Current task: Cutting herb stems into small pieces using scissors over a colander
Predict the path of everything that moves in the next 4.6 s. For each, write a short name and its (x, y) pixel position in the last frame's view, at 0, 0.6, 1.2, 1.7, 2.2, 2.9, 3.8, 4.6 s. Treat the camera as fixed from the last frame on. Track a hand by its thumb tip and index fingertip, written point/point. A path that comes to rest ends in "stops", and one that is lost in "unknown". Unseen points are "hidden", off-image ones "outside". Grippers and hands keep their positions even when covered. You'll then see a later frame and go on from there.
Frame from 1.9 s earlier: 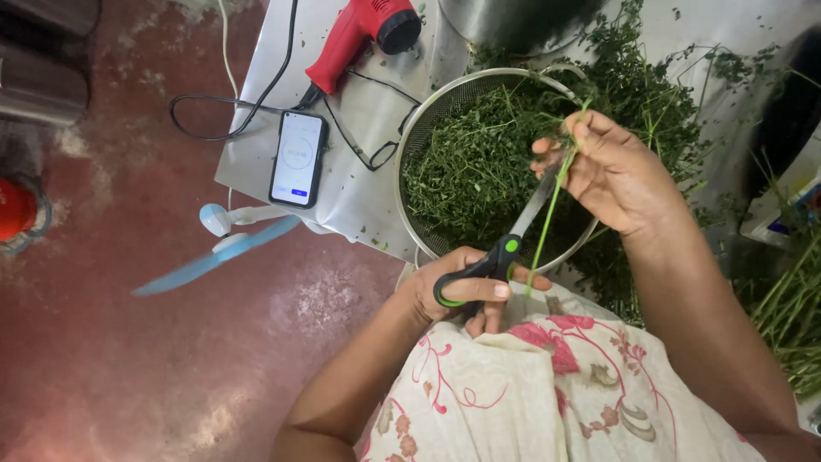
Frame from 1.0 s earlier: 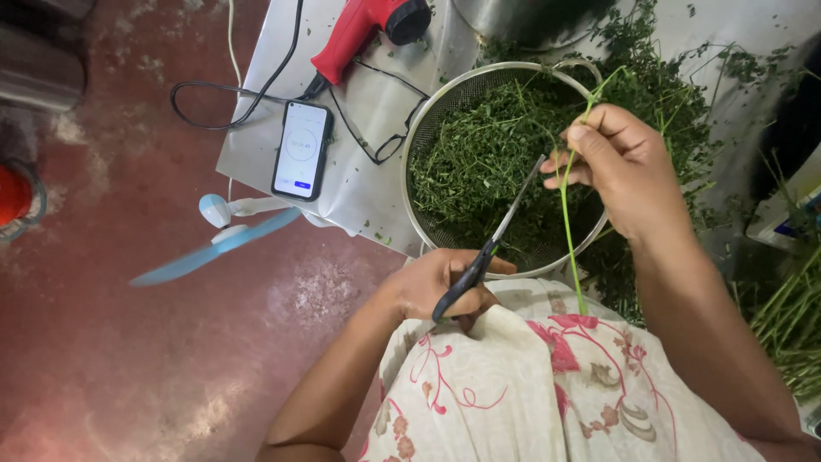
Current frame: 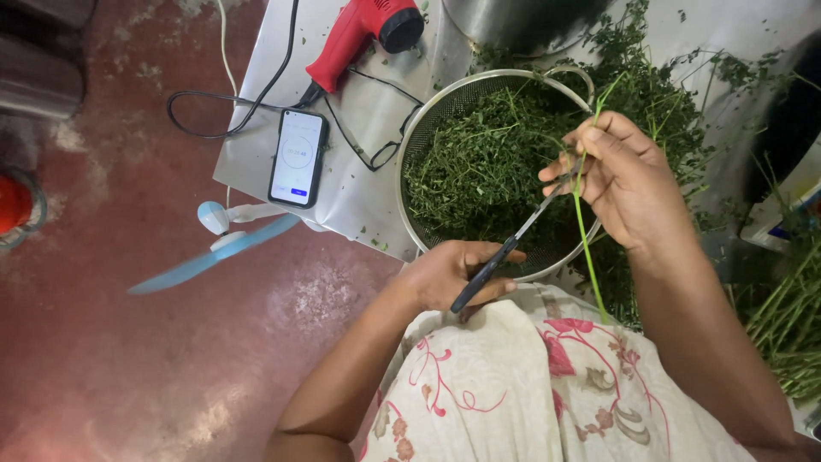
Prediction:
black and green scissors: (509, 244) (490, 227) (556, 239) (557, 237) (542, 235) (534, 237) (534, 225) (557, 261)
green herb stem: (577, 195) (628, 187) (669, 160) (635, 167) (629, 168) (624, 174) (595, 202) (719, 203)
left hand: (512, 289)/(524, 262) (500, 278)/(521, 223) (552, 294)/(607, 282) (570, 287)/(585, 274) (540, 281)/(550, 256) (531, 284)/(542, 255) (531, 264)/(541, 239) (535, 322)/(599, 290)
right hand: (583, 134)/(578, 143) (626, 185)/(615, 186) (680, 169)/(669, 143) (644, 178)/(631, 149) (638, 176)/(625, 149) (635, 183)/(622, 156) (606, 205)/(581, 185) (721, 224)/(699, 205)

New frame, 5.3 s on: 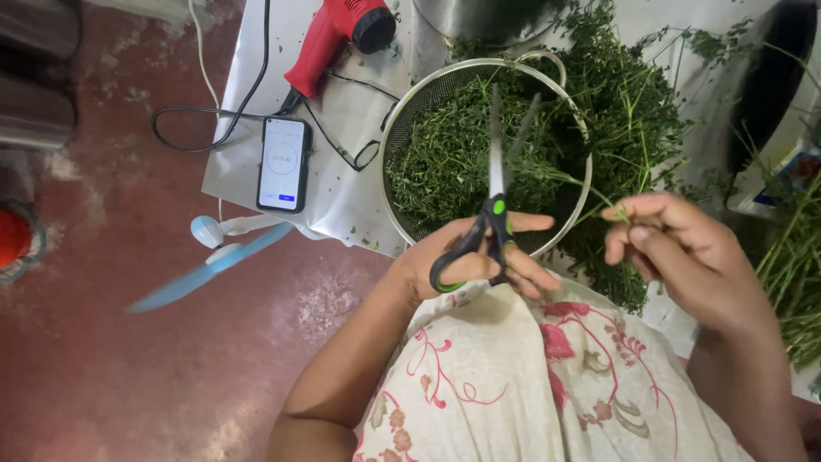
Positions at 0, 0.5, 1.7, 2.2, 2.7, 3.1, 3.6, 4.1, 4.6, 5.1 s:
black and green scissors: (498, 207) (485, 222) (465, 184) (495, 160) (530, 169) (545, 206) (522, 210) (534, 215) (509, 251) (446, 224)
green herb stem: (616, 212) (623, 143) hidden hidden hidden hidden hidden hidden hidden hidden
branched herb stem: hidden hidden hidden hidden hidden (660, 172) (678, 156) (756, 139) (578, 112) (566, 123)
left hand: (499, 268)/(551, 223) (485, 271)/(523, 247) (483, 227)/(499, 213) (504, 204)/(526, 203) (561, 212)/(569, 199) (584, 257)/(591, 223) (552, 266)/(569, 234) (549, 283)/(579, 252) (509, 320)/(569, 289) (456, 279)/(508, 243)
right hand: (636, 227)/(606, 218) (631, 157)/(611, 141) (717, 250)/(717, 221) outside outside (657, 172)/(656, 167) (684, 159)/(685, 155) (765, 134)/(756, 159) (574, 97)/(568, 101) (560, 124)/(554, 113)

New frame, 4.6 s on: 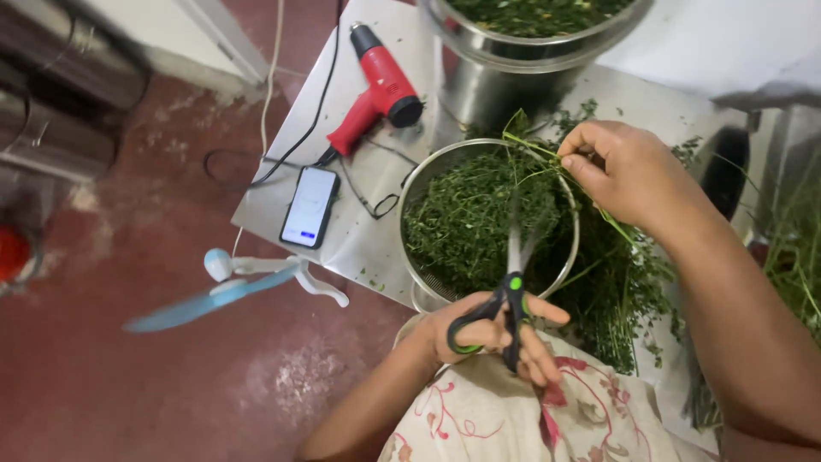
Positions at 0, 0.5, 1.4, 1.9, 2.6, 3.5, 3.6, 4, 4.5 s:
black and green scissors: (514, 282) (461, 256) (466, 299) (505, 271) (514, 278) (511, 243) (511, 240) (514, 232) (507, 250)
branched herb stem: (572, 176) (563, 184) (562, 170) (538, 197) (579, 196) (554, 205) (553, 205) (554, 210) (578, 209)
left hand: (513, 342)/(565, 322) (467, 301)/(512, 280) (456, 352)/(498, 345) (495, 318)/(538, 321) (523, 329)/(547, 318) (514, 301)/(570, 269) (515, 299)/(569, 267) (533, 292)/(567, 262) (527, 291)/(548, 290)
right hand: (569, 163)/(564, 168) (558, 184)/(553, 176) (567, 172)/(563, 160) (539, 201)/(536, 193) (585, 201)/(585, 190) (557, 205)/(553, 199) (555, 206)/(551, 200) (557, 208)/(548, 201) (588, 214)/(580, 206)

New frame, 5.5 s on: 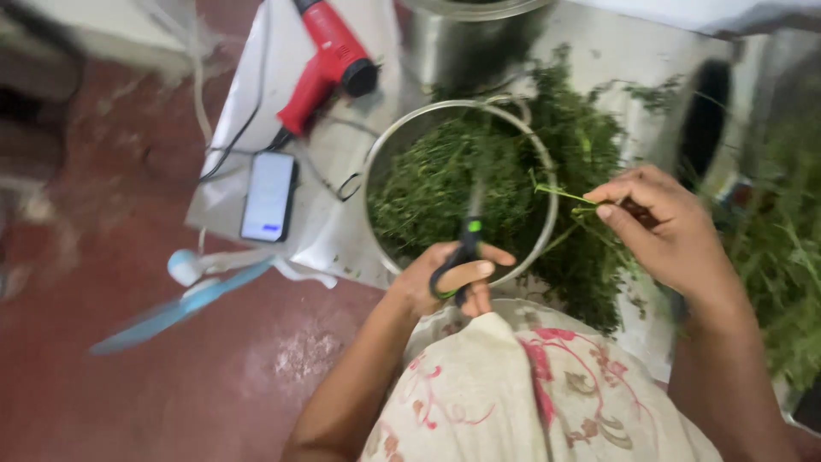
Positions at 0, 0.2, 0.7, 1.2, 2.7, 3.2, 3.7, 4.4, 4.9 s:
black and green scissors: (473, 226) (454, 236) (466, 228) (452, 239) (483, 261) (482, 248) (484, 242) (498, 226) (479, 255)
branched herb stem: (595, 204) (686, 248) hidden hidden hidden hidden hidden hidden hidden
thin herb sprig: hidden hidden hidden (609, 201) (526, 149) (519, 163) (514, 174) (528, 181) (526, 164)
left hand: (491, 267)/(511, 262) (473, 277)/(495, 262) (485, 277)/(501, 256) (442, 283)/(488, 270) (484, 300)/(486, 258) (479, 290)/(485, 240) (482, 279)/(483, 239) (497, 259)/(496, 234) (473, 301)/(491, 259)
right hand: (602, 208)/(589, 199) (691, 215)/(693, 207) outside (604, 214)/(605, 215) (519, 149)/(529, 155) (517, 158)/(522, 162) (517, 160)/(522, 168) (532, 163)/(532, 167) (527, 173)/(526, 180)

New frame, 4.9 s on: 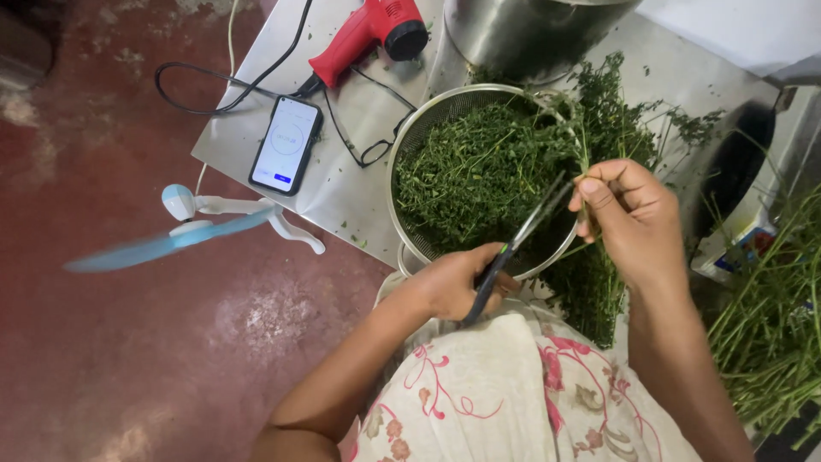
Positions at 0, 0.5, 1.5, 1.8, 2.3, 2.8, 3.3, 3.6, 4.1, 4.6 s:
black and green scissors: (505, 253) (521, 234) (514, 208) (481, 216) (512, 214) (508, 234) (489, 268) (503, 253) (499, 253) (525, 236)
thin herb sprig: (585, 169) (572, 217) hidden hidden hidden hidden hidden hidden hidden hidden
long forked herb stem: hidden hidden (638, 247) (624, 231) (626, 206) (701, 170) (649, 118) (605, 128) (666, 144) (616, 143)
left hand: (491, 297)/(515, 259) (521, 267)/(533, 243) (536, 258)/(541, 230) (503, 264)/(511, 237) (530, 268)/(540, 239) (507, 290)/(540, 264) (470, 312)/(515, 280) (491, 301)/(524, 272) (497, 303)/(521, 289) (524, 286)/(545, 274)
right hand: (584, 179)/(581, 185) (575, 219)/(568, 217) (624, 248)/(628, 250) (628, 225)/(622, 230) (639, 203)/(639, 204) (693, 170)/(694, 172) (639, 127)/(647, 134) (594, 153)/(594, 158) (664, 142)/(661, 138) (597, 174)/(595, 170)

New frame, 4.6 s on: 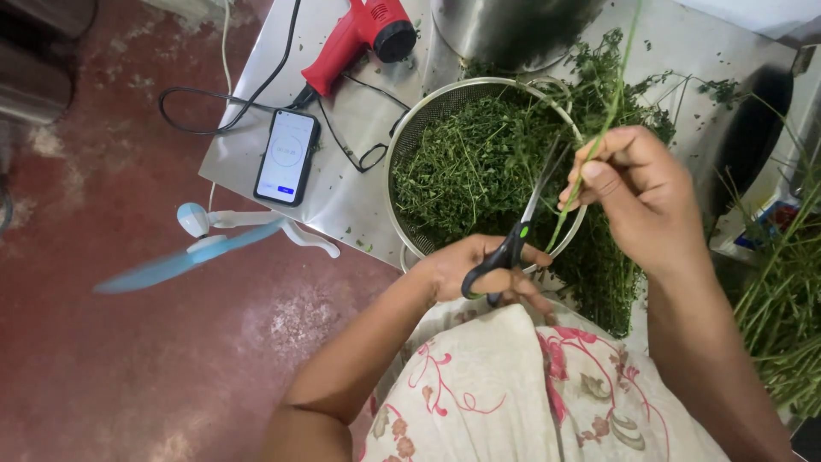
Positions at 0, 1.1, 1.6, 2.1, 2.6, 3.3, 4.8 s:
black and green scissors: (522, 231) (495, 230) (533, 220) (504, 247) (500, 216) (506, 202) (516, 217)
long forked herb stem: (603, 132) (588, 161) (583, 179) (606, 186) (603, 226) outside hidden
leafy herb branch: (625, 143) (625, 143) (625, 143) (625, 143) (625, 143) (625, 143) (745, 136)
left hand: (523, 283)/(546, 268) (498, 282)/(529, 257) (538, 273)/(575, 255) (500, 301)/(529, 256) (500, 247)/(534, 236) (526, 255)/(534, 228) (528, 273)/(552, 246)
right hand: (585, 165)/(584, 161) (591, 194)/(584, 189) (590, 225)/(576, 226) (633, 247)/(622, 238) (667, 283)/(646, 269) outside (761, 227)/(771, 227)

